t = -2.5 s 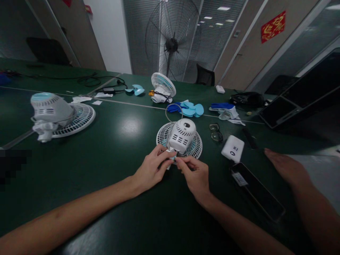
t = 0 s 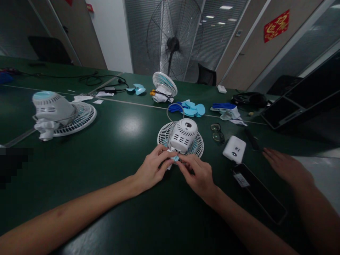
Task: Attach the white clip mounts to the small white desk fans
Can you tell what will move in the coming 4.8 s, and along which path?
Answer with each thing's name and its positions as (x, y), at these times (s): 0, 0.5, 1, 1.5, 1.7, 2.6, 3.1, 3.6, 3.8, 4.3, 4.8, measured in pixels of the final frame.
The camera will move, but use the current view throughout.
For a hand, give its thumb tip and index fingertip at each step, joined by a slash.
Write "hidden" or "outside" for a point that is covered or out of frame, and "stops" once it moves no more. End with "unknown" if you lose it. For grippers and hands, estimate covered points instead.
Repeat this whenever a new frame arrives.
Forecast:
right hand: (179, 164)/(176, 158) (178, 158)/(181, 166) (178, 158)/(178, 159) (176, 161)/(177, 160) (176, 160)/(178, 164) (177, 158)/(180, 167) (178, 164)/(175, 158) (178, 157)/(180, 166) (178, 155)/(177, 164) (179, 163)/(176, 161) (177, 157)/(178, 163)

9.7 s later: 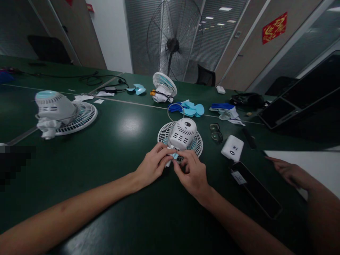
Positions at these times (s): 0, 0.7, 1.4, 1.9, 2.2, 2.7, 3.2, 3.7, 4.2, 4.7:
right hand: (176, 161)/(176, 154) (177, 156)/(177, 159) (177, 156)/(178, 167) (178, 161)/(177, 155) (178, 159)/(176, 159) (176, 158)/(177, 156) (179, 155)/(179, 166) (177, 160)/(177, 157) (178, 152)/(179, 164) (176, 161)/(176, 156)

